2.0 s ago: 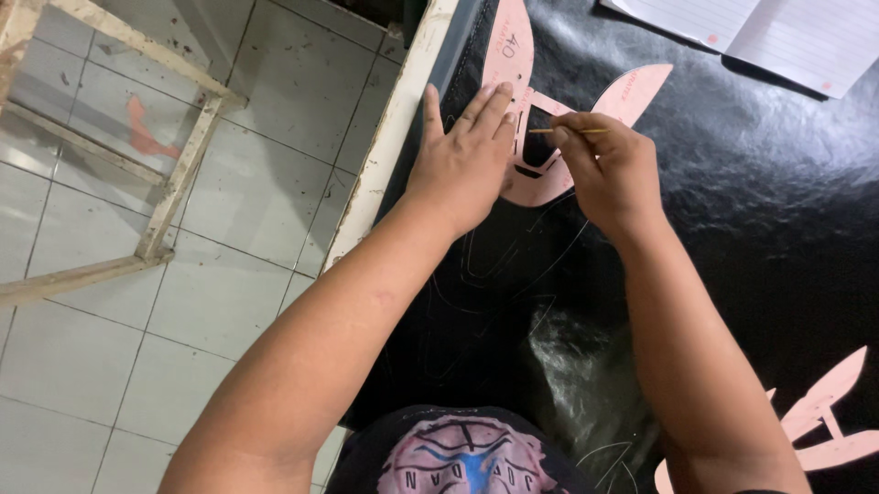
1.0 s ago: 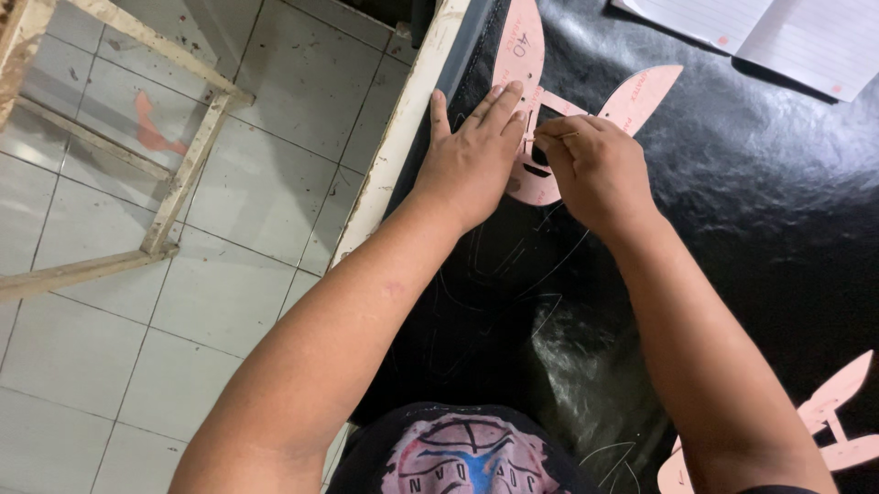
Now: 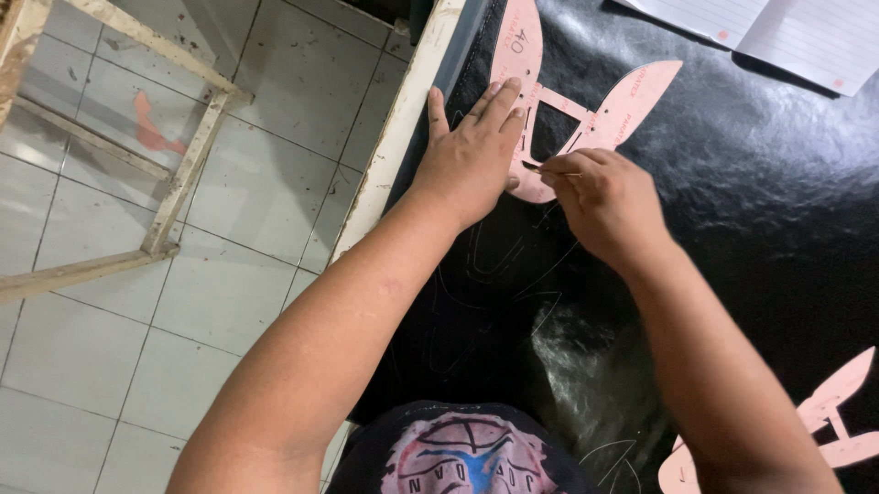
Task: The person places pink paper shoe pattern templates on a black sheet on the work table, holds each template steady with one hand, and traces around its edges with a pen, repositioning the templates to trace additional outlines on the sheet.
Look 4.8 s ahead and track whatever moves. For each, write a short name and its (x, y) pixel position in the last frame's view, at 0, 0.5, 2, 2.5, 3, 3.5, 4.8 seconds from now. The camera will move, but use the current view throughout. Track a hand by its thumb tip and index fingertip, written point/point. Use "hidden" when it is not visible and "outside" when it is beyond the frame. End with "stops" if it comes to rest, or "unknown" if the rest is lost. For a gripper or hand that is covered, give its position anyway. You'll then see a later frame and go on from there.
thin gold pen: (555, 172) (557, 170) (585, 157) (617, 131) (618, 130) (654, 106) (571, 71)
left hand: (514, 179)/(518, 113) (512, 178)/(518, 116) (513, 175)/(511, 172) (513, 176)/(510, 172) (513, 175)/(511, 173) (514, 178)/(512, 169) (506, 170)/(511, 125)
right hand: (551, 175)/(548, 169) (552, 174)/(549, 168) (574, 164)/(576, 159) (604, 131)/(606, 129) (602, 131)/(603, 131) (637, 99)/(636, 103) (557, 71)/(556, 68)

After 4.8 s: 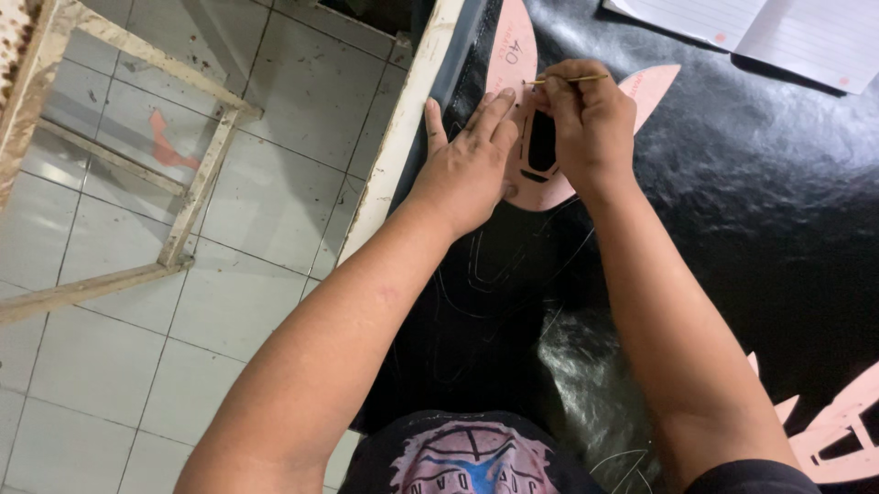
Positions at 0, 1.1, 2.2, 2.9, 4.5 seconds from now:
thin gold pen: (567, 80) (547, 100) (565, 255) (565, 213) (466, 425)
pink shoe template marked 40: (544, 139) (544, 139) (558, 116) (556, 116) hidden
left hand: (506, 178)/(509, 134) (497, 179)/(511, 116) (510, 168)/(507, 110) (512, 168)/(506, 119) unknown
right hand: (553, 80)/(552, 78) (533, 105)/(535, 99) (550, 253)/(550, 240) (545, 207)/(548, 203) (448, 416)/(454, 417)

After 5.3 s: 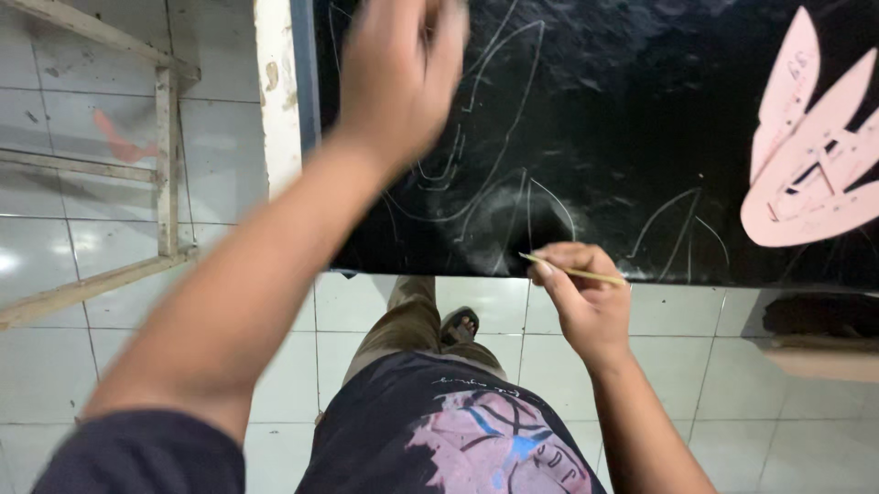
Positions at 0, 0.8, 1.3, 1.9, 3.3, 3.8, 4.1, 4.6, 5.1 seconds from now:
thin gold pen: (573, 270) (601, 416) (602, 423) hidden (841, 243) (865, 164) hidden hidden hidden
pink shoe template marked 39: (790, 144) (790, 144) (790, 144) (790, 144) (790, 144) (790, 144) (821, 120) (838, 134) (835, 132)
pink U-shaped shoe template: (820, 178) (820, 178) (820, 178) (820, 178) (820, 178) (810, 166) (841, 157) outside outside
glossy black sheet: (604, 130) (604, 130) (629, 170) (638, 200) (707, 107) stops
left hand: (455, 88)/(446, 99) (394, 237)/(384, 212) (384, 308)/(387, 279) (377, 298)/(374, 276) (505, 287)/(491, 281) (474, 337)/(462, 320) (487, 322)/(481, 301) (533, 247)/(534, 196) (524, 310)/(517, 297)
right hand: (544, 270)/(551, 266) (575, 411)/(577, 407) (577, 420)/(578, 414) outside (800, 232)/(839, 210) (801, 214)/(852, 174) (803, 219)/(852, 195) outside (840, 217)/outside

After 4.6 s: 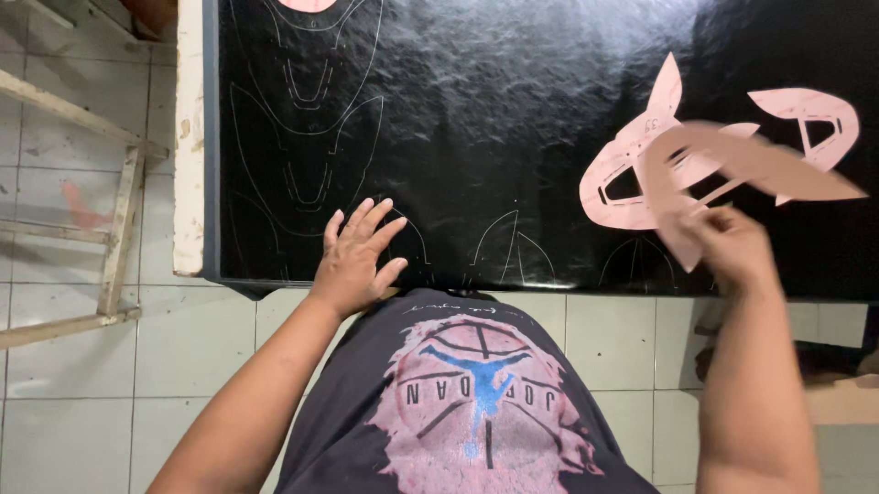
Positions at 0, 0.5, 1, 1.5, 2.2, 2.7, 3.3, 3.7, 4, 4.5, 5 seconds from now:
thin gold pen: hidden hidden hidden (561, 302) (546, 207) (537, 151) (536, 143) stops
pink shoe template marked 39: (635, 178) (632, 177) (566, 219) (539, 251) (476, 193) (461, 190) stops
pink U-shaped shoe template: (721, 176) (730, 143) stops
left hand: (401, 262)/(399, 220) (403, 321)/(399, 311) (382, 289)/(358, 254) (445, 337)/(435, 296) (442, 235)/(442, 237) (410, 201)/(395, 149) stops
right hand: (682, 216)/(689, 219) (650, 239)/(669, 204) (576, 298)/(585, 230) (559, 296)/(546, 280) (533, 171)/(532, 171) (510, 169)/(522, 139) (517, 167)/(530, 121) (517, 173)/(529, 120) (516, 171)/(527, 120) (518, 173)/(532, 114) (518, 174)/(530, 113)

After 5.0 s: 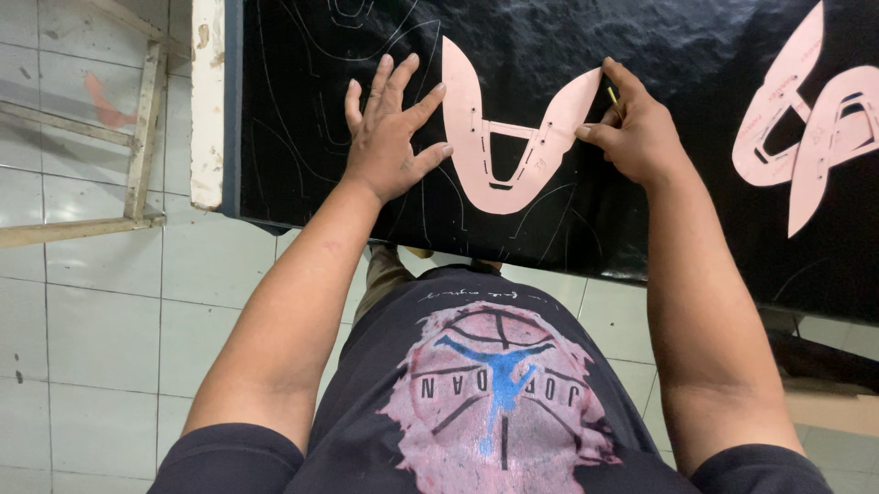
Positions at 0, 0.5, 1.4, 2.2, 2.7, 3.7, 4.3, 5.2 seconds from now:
thin gold pen: (613, 97) (613, 98) (466, 111) hidden hidden (518, 123) (508, 178) hidden
left hand: (452, 153)/(446, 94) (452, 153)/(446, 92) (477, 186)/(474, 141) (477, 175)/(478, 138) (476, 168)/(476, 136) (478, 171)/(472, 139) (484, 188)/(471, 142) unknown
right hand: (583, 137)/(614, 62) (582, 137)/(612, 64) (463, 117)/(465, 112) (453, 25)/(453, 23) (485, 63)/(484, 63) (509, 125)/(514, 122) (512, 182)/(513, 174) unknown

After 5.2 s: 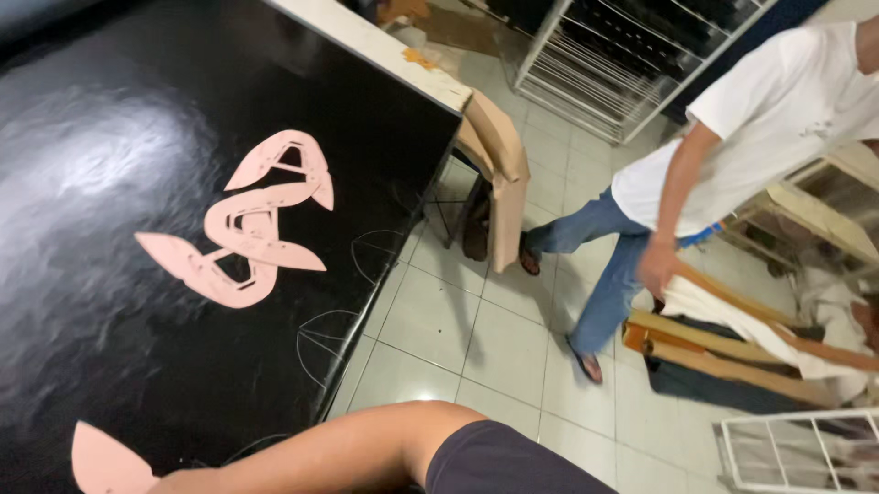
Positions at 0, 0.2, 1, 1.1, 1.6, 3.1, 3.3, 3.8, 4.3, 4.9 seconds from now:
thin gold pen: hidden hidden hidden hidden outside hidden (152, 492) outside outside outside

